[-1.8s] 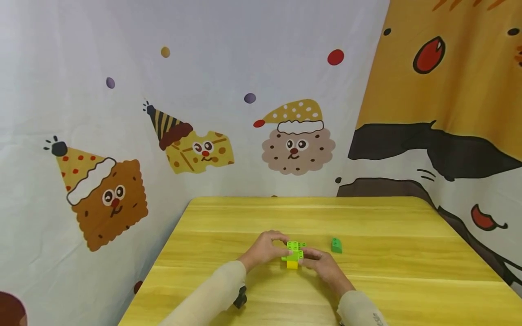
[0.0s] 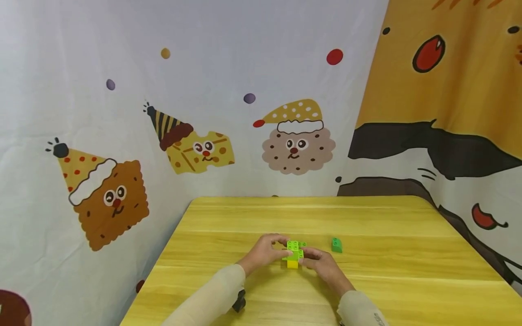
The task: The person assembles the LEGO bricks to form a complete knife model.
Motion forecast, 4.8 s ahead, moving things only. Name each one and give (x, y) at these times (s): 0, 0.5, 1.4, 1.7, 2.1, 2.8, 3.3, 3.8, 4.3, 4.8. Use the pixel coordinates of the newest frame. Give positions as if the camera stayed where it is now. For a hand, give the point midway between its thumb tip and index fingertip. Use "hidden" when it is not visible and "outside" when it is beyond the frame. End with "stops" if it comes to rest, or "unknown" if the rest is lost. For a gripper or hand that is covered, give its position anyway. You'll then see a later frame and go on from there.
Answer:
lime green square brick: (302, 245) (302, 245) (302, 245) (302, 245) (302, 246) (302, 246) (302, 239) (305, 230) (309, 227) (301, 234)
left hand: (294, 251) (289, 256) stops
right hand: (300, 256) (300, 257) (310, 248) (309, 246) (307, 247) (307, 249) (305, 242) (309, 231) (312, 227) (303, 235)

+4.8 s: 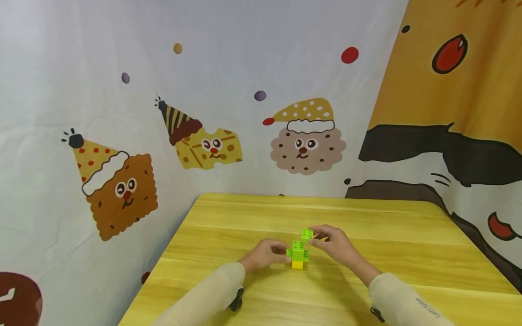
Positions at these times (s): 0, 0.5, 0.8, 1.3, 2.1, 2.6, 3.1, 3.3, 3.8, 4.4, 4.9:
lime green square brick: (308, 235) (301, 237) (299, 240) stops
right hand: (310, 236) (304, 240) (302, 242) (301, 243) (300, 243) (299, 243) (299, 244) (299, 244) (300, 243) (304, 245) (319, 239)

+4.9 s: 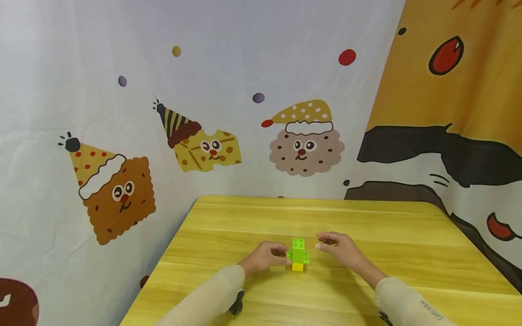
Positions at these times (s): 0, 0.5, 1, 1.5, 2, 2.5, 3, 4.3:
dark green sloped brick: (343, 248) (343, 248) (343, 248) (343, 248) (342, 248) (342, 248) (337, 246) (320, 235)
right hand: (318, 241) (338, 232) (350, 236) (347, 246) (345, 248) (345, 249) (341, 247) (322, 236)

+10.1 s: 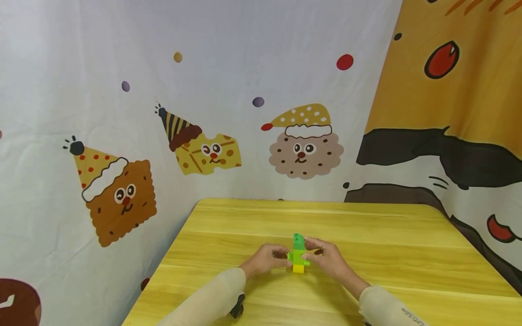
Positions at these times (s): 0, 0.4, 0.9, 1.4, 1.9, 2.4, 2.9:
lime green square brick: (299, 250) (299, 247) (300, 243) (299, 241) stops
dark green sloped brick: (299, 241) (299, 237) (300, 233) (298, 230) stops
left hand: (294, 260) (293, 257) (294, 255) (293, 252) stops
right hand: (303, 247) (303, 243) (305, 239) (304, 236) (305, 235) (306, 239) (305, 245)

